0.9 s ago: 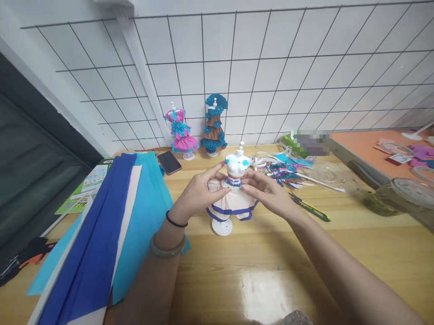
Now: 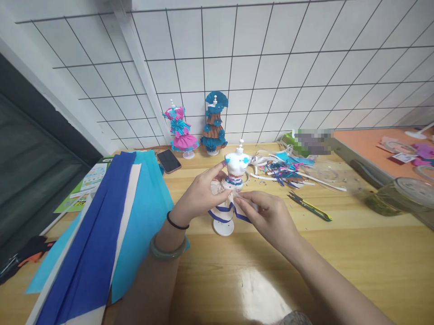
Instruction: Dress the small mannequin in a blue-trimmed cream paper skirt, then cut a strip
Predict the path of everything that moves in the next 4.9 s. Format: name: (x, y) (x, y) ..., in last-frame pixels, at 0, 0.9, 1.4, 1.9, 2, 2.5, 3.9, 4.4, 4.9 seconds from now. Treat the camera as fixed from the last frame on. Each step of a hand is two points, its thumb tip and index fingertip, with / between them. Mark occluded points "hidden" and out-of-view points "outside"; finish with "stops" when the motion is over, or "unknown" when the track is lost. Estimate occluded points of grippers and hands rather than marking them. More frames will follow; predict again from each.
right hand: (239, 200)/(235, 201) (240, 197)/(233, 197) (239, 195)/(237, 195) (240, 193)/(240, 195) (239, 193)/(240, 196) (239, 194)/(241, 193) (239, 197)/(238, 197) (239, 194)/(242, 195) (240, 194)/(245, 194)

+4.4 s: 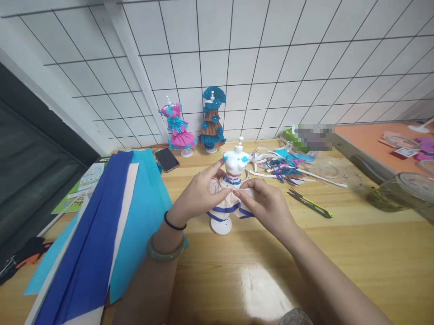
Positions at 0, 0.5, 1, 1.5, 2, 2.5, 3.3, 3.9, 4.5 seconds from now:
blue-trimmed cream paper skirt strip: (231, 200) (232, 202) (237, 201) (232, 206) (231, 207) (232, 205) (233, 206) (239, 186) (239, 187)
left hand: (231, 189)/(231, 163) (235, 188)/(231, 163) (235, 190)/(228, 158) (234, 192)/(233, 168) (231, 193)/(235, 173) (231, 192)/(236, 175) (237, 191)/(234, 175) (230, 186)/(227, 170) (230, 184)/(229, 169)
right hand: (237, 192)/(241, 193) (239, 192)/(243, 192) (245, 195)/(246, 191) (240, 202)/(237, 203) (239, 198)/(239, 198) (237, 196)/(240, 197) (240, 196)/(246, 194) (236, 212)/(231, 204) (233, 213)/(224, 208)

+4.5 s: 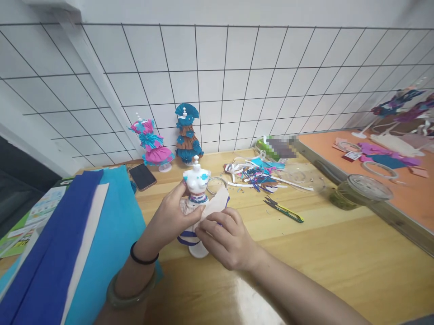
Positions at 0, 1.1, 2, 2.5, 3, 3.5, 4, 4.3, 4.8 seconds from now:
blue-trimmed cream paper skirt strip: (211, 206) (207, 223) (207, 220) (208, 219) (209, 218) (208, 221) (211, 222) stops
left hand: (202, 204)/(201, 187) (204, 209)/(193, 190) (202, 207)/(197, 213) (202, 205)/(202, 211) (204, 207)/(200, 209) (204, 206)/(201, 208) (201, 206)/(200, 211) stops
right hand: (205, 236)/(196, 232) (209, 215)/(216, 207) (212, 209)/(214, 204) (214, 209)/(215, 201) (215, 210)/(216, 204) (213, 217)/(217, 218) (217, 211)/(220, 214) (216, 214)/(224, 216) (215, 218)/(213, 219)

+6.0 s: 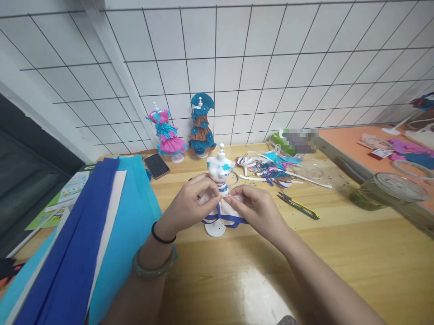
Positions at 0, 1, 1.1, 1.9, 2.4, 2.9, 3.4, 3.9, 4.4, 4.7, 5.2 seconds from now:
blue-trimmed cream paper skirt strip: (227, 208) (226, 200) (226, 201) (225, 197) (224, 200) (226, 197) (225, 210) stops
left hand: (219, 197)/(217, 198) (221, 191)/(208, 195) (220, 192)/(207, 195) (218, 191)/(205, 193) (219, 190)/(207, 193) (218, 190)/(205, 192) (221, 198)/(205, 198) (221, 197)/(212, 196) stops
right hand: (228, 199)/(230, 202) (235, 217)/(228, 209) (236, 213)/(226, 208) (236, 213)/(229, 210) (230, 211)/(225, 210) (229, 220)/(222, 216) (233, 204)/(231, 194) (227, 202)/(229, 190) (233, 204)/(230, 189) (237, 206)/(235, 209) (233, 205)/(232, 207)

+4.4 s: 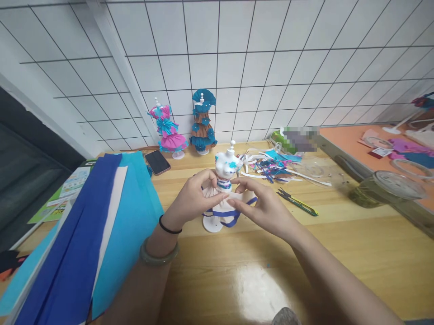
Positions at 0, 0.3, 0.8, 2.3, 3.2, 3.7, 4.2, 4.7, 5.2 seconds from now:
left hand: (227, 193)/(214, 189) (225, 196)/(215, 190) (225, 197)/(214, 191) (225, 189)/(209, 186) (225, 194)/(210, 186) (228, 197)/(225, 172) (228, 196)/(225, 171) (219, 200)/(219, 173) (221, 200)/(221, 170)
right hand: (233, 200)/(231, 184) (238, 201)/(236, 204) (234, 200)/(233, 202) (240, 209)/(239, 202) (241, 211)/(237, 202) (229, 200)/(237, 198) (230, 198)/(238, 203) (229, 209)/(230, 212) (230, 210)/(226, 208)

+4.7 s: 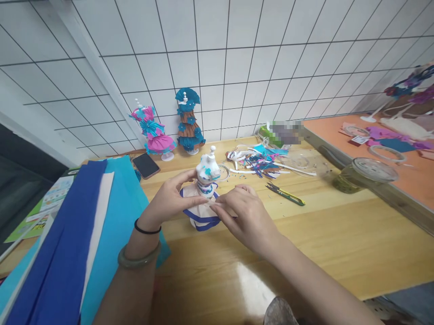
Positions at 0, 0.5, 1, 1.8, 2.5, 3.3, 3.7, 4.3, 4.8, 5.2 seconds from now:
blue-trimmed cream paper skirt strip: (204, 209) (205, 208) (206, 207) (207, 207) (208, 206) (214, 196) (219, 196) (213, 206) (208, 205) (208, 203)
left hand: (206, 200)/(205, 172) (207, 199)/(206, 169) (208, 200)/(207, 170) (208, 199)/(208, 170) (212, 195)/(209, 170) (210, 191)/(195, 151) (208, 191)/(195, 151) (210, 196)/(195, 151) (209, 193)/(191, 149) (212, 196)/(194, 150)
right hand: (215, 207)/(217, 210) (216, 208)/(212, 207) (216, 203)/(213, 204) (215, 199)/(218, 198) (215, 196)/(220, 192) (212, 220)/(205, 213) (207, 224)/(198, 222) (217, 195)/(220, 193) (212, 197)/(214, 199) (215, 196)/(217, 197)

